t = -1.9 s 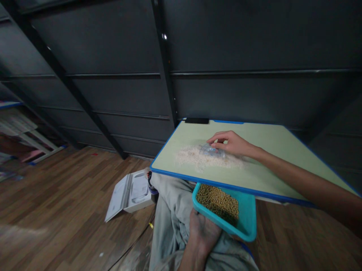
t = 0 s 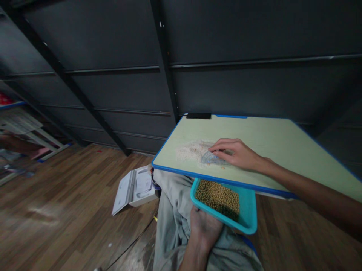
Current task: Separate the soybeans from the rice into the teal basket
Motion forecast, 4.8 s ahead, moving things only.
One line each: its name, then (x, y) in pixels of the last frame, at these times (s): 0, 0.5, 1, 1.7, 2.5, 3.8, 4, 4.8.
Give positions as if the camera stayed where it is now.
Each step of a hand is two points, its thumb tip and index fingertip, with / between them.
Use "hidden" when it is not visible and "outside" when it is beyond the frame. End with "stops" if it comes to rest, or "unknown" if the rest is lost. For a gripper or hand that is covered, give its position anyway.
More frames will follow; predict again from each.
clear plastic protractor: (213, 159) (212, 163) (213, 170) (218, 143) (219, 142) (210, 167) (211, 168) (221, 143)
right hand: (216, 154)/(207, 154) (214, 158)/(206, 158) (213, 165)/(206, 165) (221, 139)/(215, 138) (220, 139)/(216, 138) (212, 163)/(203, 163) (212, 163)/(205, 163) (225, 140)/(220, 137)

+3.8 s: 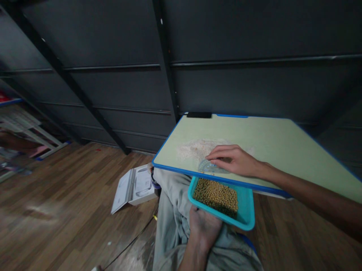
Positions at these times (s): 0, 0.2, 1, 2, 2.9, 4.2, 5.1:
clear plastic protractor: (211, 166) (212, 168) (222, 142) (219, 153) (216, 170) (197, 141) (198, 146)
right hand: (213, 162)/(204, 162) (213, 163)/(206, 162) (226, 139)/(220, 137) (220, 148)/(215, 147) (217, 166)/(210, 165) (197, 139)/(195, 138) (198, 141)/(194, 141)

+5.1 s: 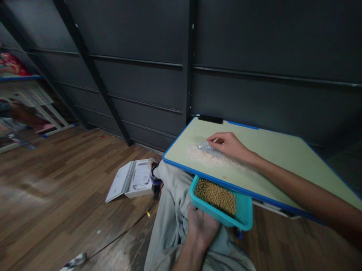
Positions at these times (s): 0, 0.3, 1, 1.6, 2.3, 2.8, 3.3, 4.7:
teal plastic basket: (221, 202) (221, 202) (221, 202) (222, 202) (222, 202) (222, 202) (207, 193) (216, 199)
clear plastic protractor: (209, 148) (209, 151) (196, 161) (205, 150) (204, 145) (198, 148) (193, 153) (214, 172)
left hand: (203, 196)/(211, 185) (203, 195)/(210, 185) (203, 195)/(210, 184) (203, 196)/(211, 185) (204, 196)/(211, 184) (203, 195)/(211, 184) (191, 191)/(198, 181) (199, 193)/(206, 182)
right hand: (210, 144)/(206, 143) (209, 147)/(206, 145) (199, 157)/(192, 156) (206, 145)/(202, 145) (204, 139)/(199, 139) (200, 144)/(193, 145) (196, 148)/(189, 149) (216, 168)/(208, 168)

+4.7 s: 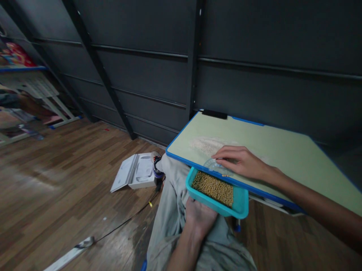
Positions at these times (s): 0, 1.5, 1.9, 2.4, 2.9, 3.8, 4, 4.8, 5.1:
clear plastic protractor: (217, 166) (234, 145) (233, 148) (229, 156) (227, 161) (242, 138) (245, 142) (243, 149) (240, 155)
right hand: (219, 162)/(211, 162) (234, 138)/(230, 137) (234, 142)/(229, 142) (230, 150)/(226, 149) (228, 155)/(222, 154) (245, 133)/(240, 132) (247, 135)/(243, 135) (242, 142)/(238, 142) (239, 148)/(234, 146)

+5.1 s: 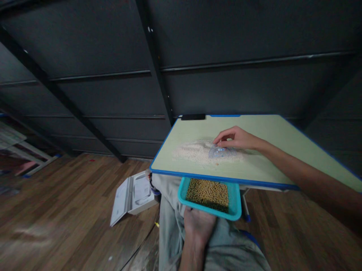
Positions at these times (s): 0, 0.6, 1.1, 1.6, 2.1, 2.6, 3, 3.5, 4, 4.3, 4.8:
clear plastic protractor: (221, 152) (217, 160) (215, 167) (209, 163) (211, 148) (211, 145) (210, 155) (219, 141) (229, 134) (220, 137) (212, 149)
right hand: (218, 146)/(214, 145) (213, 155)/(209, 154) (213, 163)/(208, 160) (208, 159)/(204, 160) (213, 144)/(208, 145) (213, 143)/(207, 144) (210, 150)/(206, 150) (218, 136)/(216, 136) (227, 128)/(225, 127) (220, 133)/(216, 133) (215, 145)/(211, 140)

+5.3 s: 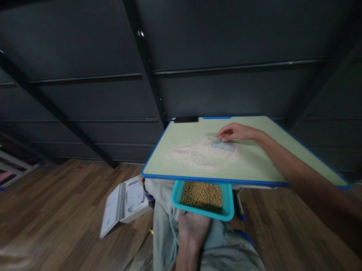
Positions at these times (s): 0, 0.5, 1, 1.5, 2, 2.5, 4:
clear plastic protractor: (223, 145) (228, 135) (217, 139) (175, 150) (191, 150) (219, 144) (228, 138)
right hand: (222, 141)/(217, 138) (228, 133)/(225, 130) (217, 134)/(215, 131) (178, 144)/(171, 142) (192, 144)/(188, 147) (219, 141)/(217, 143) (227, 134)/(224, 133)

